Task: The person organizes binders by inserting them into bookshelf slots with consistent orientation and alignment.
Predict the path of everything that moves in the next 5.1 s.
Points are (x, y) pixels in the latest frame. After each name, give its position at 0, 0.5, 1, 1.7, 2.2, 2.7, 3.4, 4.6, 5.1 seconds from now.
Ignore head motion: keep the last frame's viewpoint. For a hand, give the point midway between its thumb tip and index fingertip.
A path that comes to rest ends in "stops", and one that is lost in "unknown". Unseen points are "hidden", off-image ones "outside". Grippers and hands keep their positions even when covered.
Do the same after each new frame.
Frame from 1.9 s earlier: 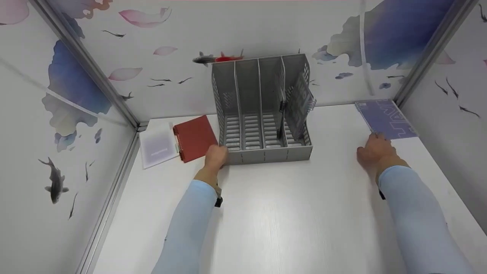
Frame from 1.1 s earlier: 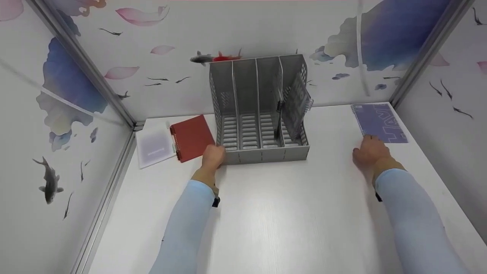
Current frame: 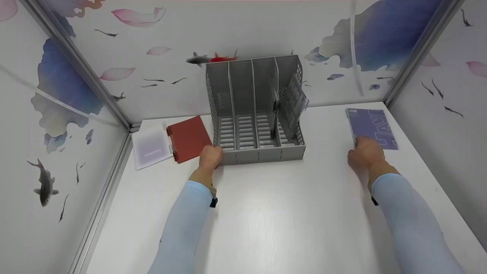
purple spiral notebook: (372, 129) (371, 131) (369, 131) (365, 131) (359, 131) (356, 132) (353, 128) (350, 123) (349, 119)
right hand: (356, 146) (355, 143) (355, 144) (359, 150) (363, 147) (357, 148) (365, 143) (367, 138) (365, 133)

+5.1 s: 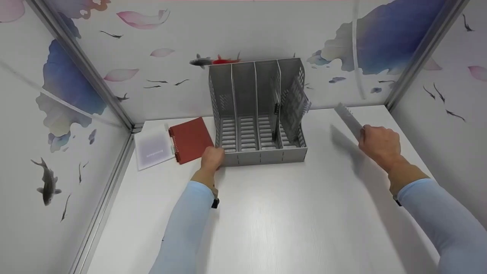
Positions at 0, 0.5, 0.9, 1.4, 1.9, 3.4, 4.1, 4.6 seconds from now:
purple spiral notebook: (351, 122) (349, 121) (347, 119) (346, 116) (341, 113) (305, 138) (286, 129) (282, 118)
right hand: (367, 136) (367, 131) (368, 132) (369, 132) (360, 127) (327, 138) (313, 139) (304, 141)

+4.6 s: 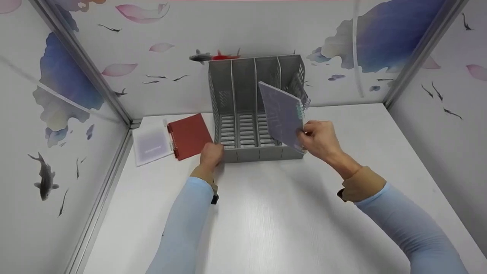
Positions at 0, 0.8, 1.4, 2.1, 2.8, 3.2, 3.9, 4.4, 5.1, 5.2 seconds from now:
purple spiral notebook: (282, 115) (280, 112) (283, 108) (282, 106) (277, 104) stops
right hand: (304, 137) (287, 132) (288, 132) (284, 130) (280, 130) (279, 129) (274, 126) (277, 126) stops

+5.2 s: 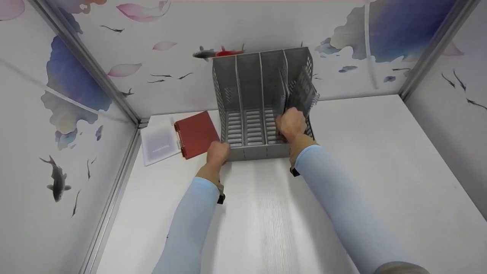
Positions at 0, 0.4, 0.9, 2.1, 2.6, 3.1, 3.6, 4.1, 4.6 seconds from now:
right hand: (285, 119) (284, 120) (282, 122) (284, 120) (286, 119) (283, 122) (290, 123) (306, 126) (312, 131)

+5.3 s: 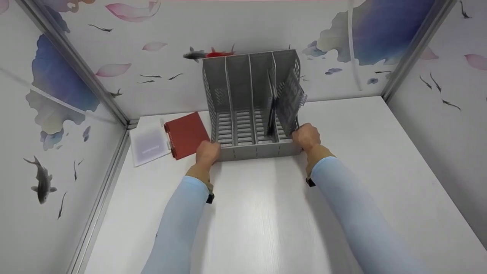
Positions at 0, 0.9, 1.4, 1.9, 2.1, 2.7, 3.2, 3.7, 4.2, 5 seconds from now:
left hand: (221, 149) (197, 143) (189, 149) (184, 153) (183, 153) (180, 150) (178, 146) (186, 142) (185, 141) (189, 141)

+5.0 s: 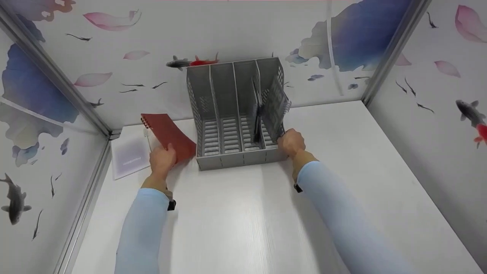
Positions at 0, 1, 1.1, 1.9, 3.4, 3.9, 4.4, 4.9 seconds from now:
red spiral notebook: (169, 136) (176, 126) (178, 126) (185, 126) (193, 120) (215, 117) (222, 114) (228, 113)
left hand: (175, 150) (181, 147) (183, 148) (188, 152) (200, 150) (215, 150) (224, 145) (229, 144)

